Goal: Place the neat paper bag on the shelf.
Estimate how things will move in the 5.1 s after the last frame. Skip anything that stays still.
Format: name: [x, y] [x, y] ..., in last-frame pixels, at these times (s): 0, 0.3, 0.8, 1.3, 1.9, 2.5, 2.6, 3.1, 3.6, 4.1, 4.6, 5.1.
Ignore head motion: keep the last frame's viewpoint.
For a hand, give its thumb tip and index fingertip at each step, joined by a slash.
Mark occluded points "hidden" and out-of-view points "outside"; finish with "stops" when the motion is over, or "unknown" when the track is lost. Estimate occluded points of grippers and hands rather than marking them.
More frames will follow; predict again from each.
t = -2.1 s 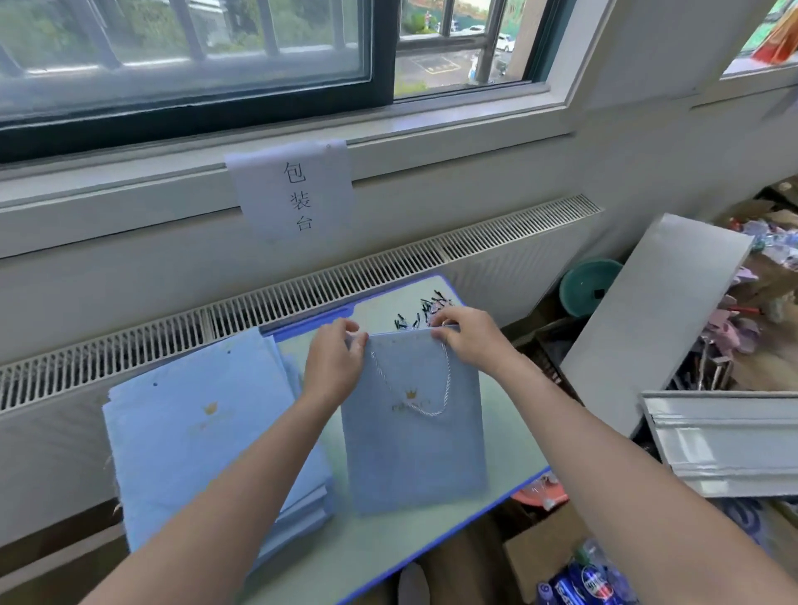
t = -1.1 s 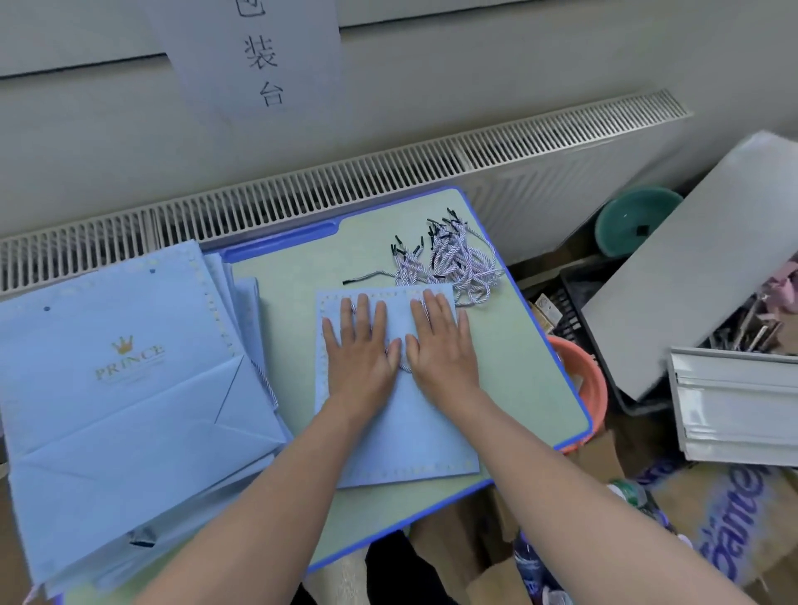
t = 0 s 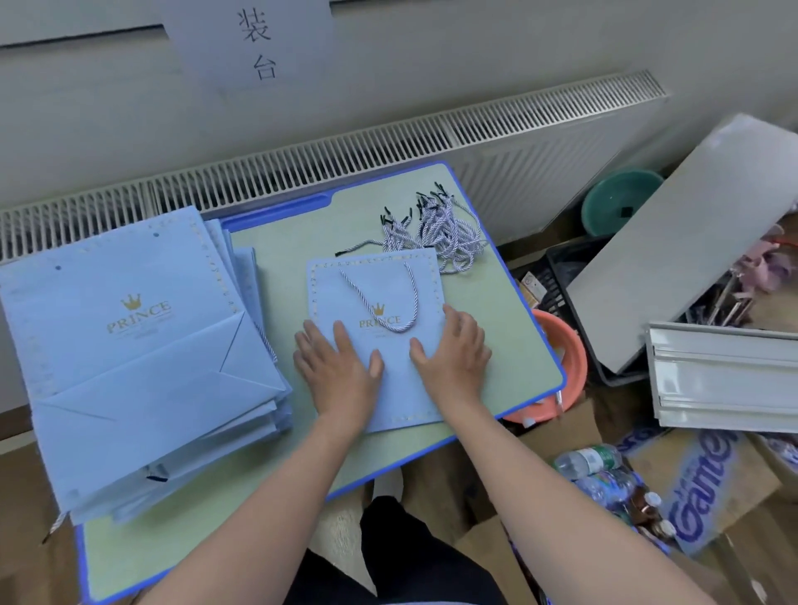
light blue paper bag with rope handles: [380, 339] [394, 332] [239, 248] outside hidden hidden hidden hidden hidden hidden hidden hidden
left hand: [371, 356]/[338, 330] [359, 317]/[323, 297] [114, 222]/[130, 241] outside unknown
right hand: [416, 341]/[443, 313] [436, 318]/[460, 296] [305, 205]/[332, 183] outside unknown

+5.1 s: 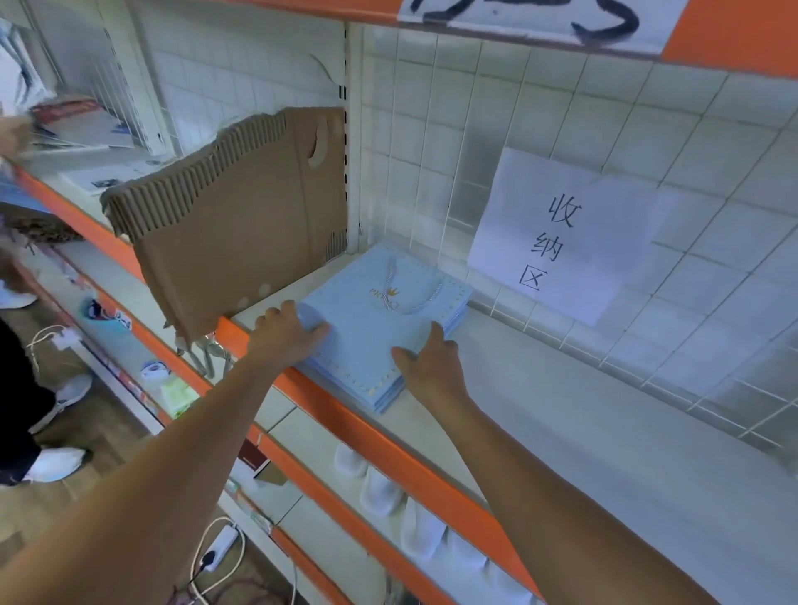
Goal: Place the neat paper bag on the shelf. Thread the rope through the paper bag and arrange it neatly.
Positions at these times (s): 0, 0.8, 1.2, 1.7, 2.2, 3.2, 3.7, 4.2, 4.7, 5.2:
left hand: [327, 325]/[289, 305] [444, 424]/[421, 371] outside unknown
right hand: [397, 344]/[433, 320] [508, 452]/[530, 415] outside unknown

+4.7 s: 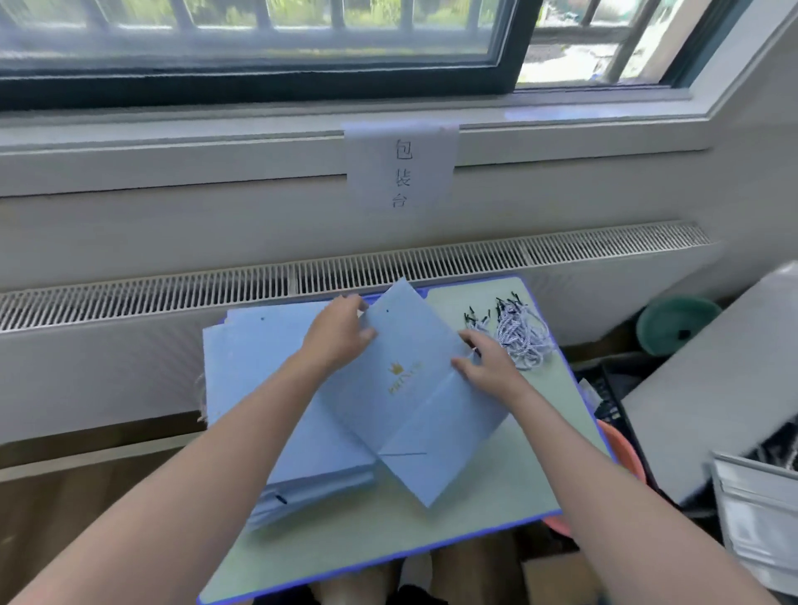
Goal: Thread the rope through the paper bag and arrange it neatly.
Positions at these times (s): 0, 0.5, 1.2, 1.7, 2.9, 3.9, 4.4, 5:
light blue paper bag with gold crown logo: [414, 389] [413, 401] [406, 378] [405, 376] [422, 370] [450, 360] [451, 349] [428, 351]
white twisted rope with black tips: [459, 336] [468, 335] [482, 323] [450, 327] [427, 325] [450, 309] [453, 308] [446, 333]
left hand: [368, 328]/[362, 312] [375, 340]/[377, 339] [394, 307]/[404, 309] [397, 310]/[417, 308] [379, 316]/[415, 313] [416, 279]/[417, 282] [408, 322]/[406, 318] [418, 287]/[416, 307]
right hand: [453, 363]/[451, 344] [457, 339]/[445, 330] [471, 299]/[454, 290] [431, 316]/[423, 306] [398, 322]/[400, 317] [447, 308]/[428, 301] [458, 307]/[447, 300] [434, 304]/[423, 295]

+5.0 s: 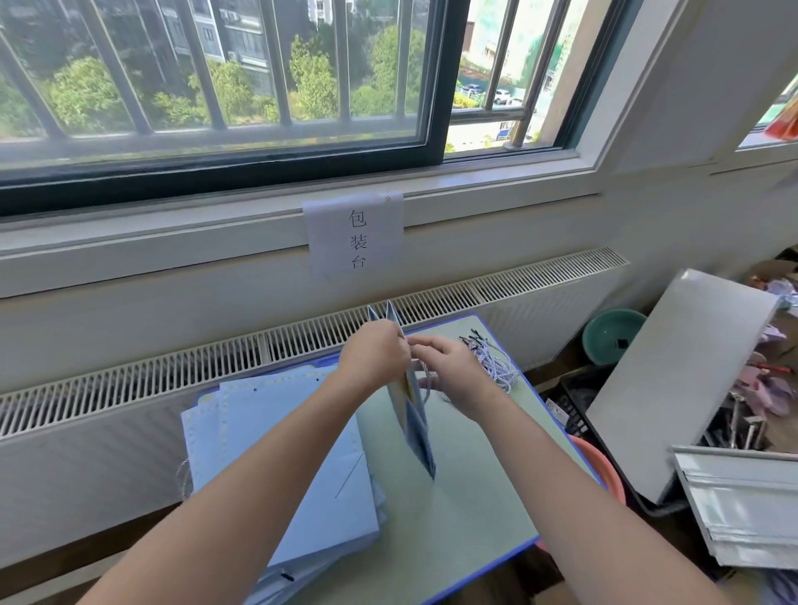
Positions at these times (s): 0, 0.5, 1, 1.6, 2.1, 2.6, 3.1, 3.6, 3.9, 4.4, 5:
light blue paper bag with gold crown logo: [409, 397] [387, 399] [392, 403] [395, 401] [408, 396] [432, 376] [430, 352] [417, 339] [427, 352] [432, 359] [406, 344]
white twisted rope with black tips: [425, 377] [408, 372] [405, 354] [410, 355] [425, 353] [413, 362] [428, 334] [441, 323] [447, 325] [390, 403] [427, 358]
left hand: [395, 338]/[396, 357] [362, 346]/[359, 342] [363, 371]/[376, 367] [372, 368]/[383, 366] [397, 382]/[391, 395] [389, 362]/[378, 366] [374, 343]/[373, 336] [349, 300]/[350, 284] [403, 314]/[403, 308] [398, 305]/[391, 311] [352, 321]/[352, 318]
right hand: [411, 352]/[400, 346] [438, 413]/[441, 428] [390, 395]/[385, 393] [379, 387]/[398, 406] [407, 388]/[417, 396] [452, 368]/[454, 379] [476, 329]/[457, 330] [477, 304]/[457, 304] [477, 303]/[456, 308] [427, 340]/[433, 339] [440, 369]/[443, 376]

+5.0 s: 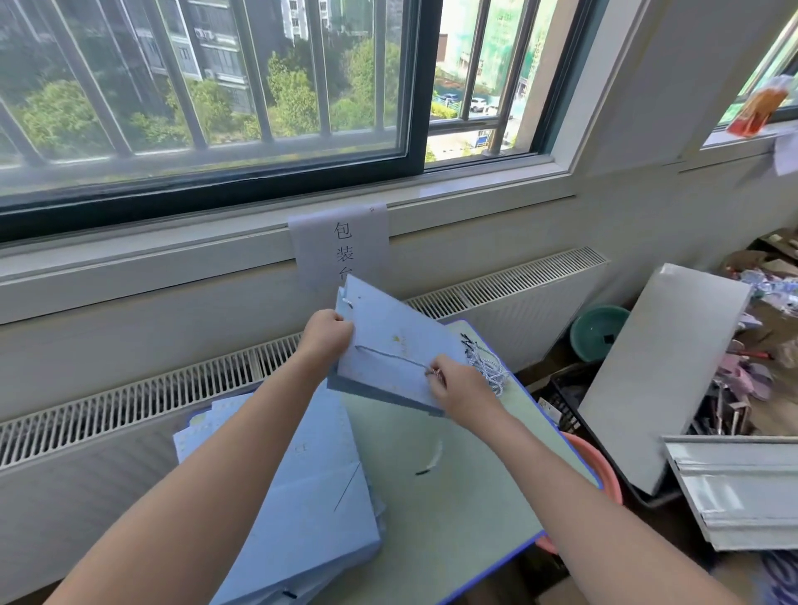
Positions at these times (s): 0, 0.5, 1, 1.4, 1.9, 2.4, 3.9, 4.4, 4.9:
light blue paper bag with gold crown logo: [397, 352] [410, 361] [412, 385] [411, 374] [415, 369] [427, 377] [404, 357] [413, 358] [401, 371]
white twisted rope with black tips: [418, 364] [422, 350] [433, 358] [437, 385] [431, 384] [439, 387] [427, 363] [441, 365] [440, 331]
left hand: [342, 332]/[342, 329] [335, 346]/[334, 340] [358, 342]/[372, 345] [381, 334]/[392, 331] [387, 338]/[402, 338] [403, 338]/[418, 316] [411, 298]/[409, 305] [380, 348]/[401, 313] [378, 344]/[392, 307]
right hand: [431, 374]/[435, 381] [469, 351]/[455, 351] [472, 320]/[464, 312] [451, 329]/[437, 317] [420, 319]/[420, 317] [429, 304]/[431, 303] [430, 344]/[414, 324] [450, 339]/[437, 318] [449, 342]/[446, 343]

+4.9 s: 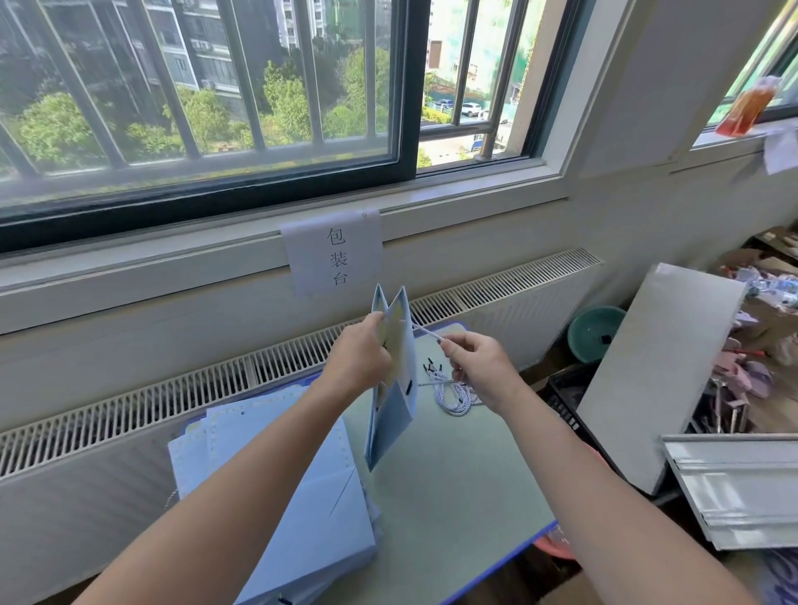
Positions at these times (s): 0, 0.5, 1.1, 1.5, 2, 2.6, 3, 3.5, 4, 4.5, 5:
light blue paper bag with gold crown logo: [393, 374] [386, 376] [403, 374] [427, 358] [427, 353] [435, 350] [457, 324] [452, 391] [465, 442] [440, 474] [434, 471]
white twisted rope with black tips: [431, 334] [435, 357] [422, 346] [475, 350] [458, 341] [464, 337] [469, 324] [454, 381] [451, 430] [439, 452] [439, 451]
left hand: [370, 348]/[383, 311] [366, 351]/[377, 312] [399, 323]/[403, 330] [350, 346]/[357, 354] [396, 339]/[401, 328] [410, 359]/[400, 366] [452, 373]/[444, 327] [393, 337]/[404, 329] [400, 399]/[389, 369] [422, 446]/[404, 436] [423, 440]/[406, 422]
right hand: [441, 344]/[438, 345] [453, 364]/[449, 368] [432, 344]/[443, 354] [480, 342]/[488, 347] [464, 331]/[473, 343] [472, 328]/[477, 340] [474, 324]/[462, 335] [488, 317]/[500, 320] [478, 373]/[477, 362] [449, 412]/[438, 401] [448, 436]/[439, 421]

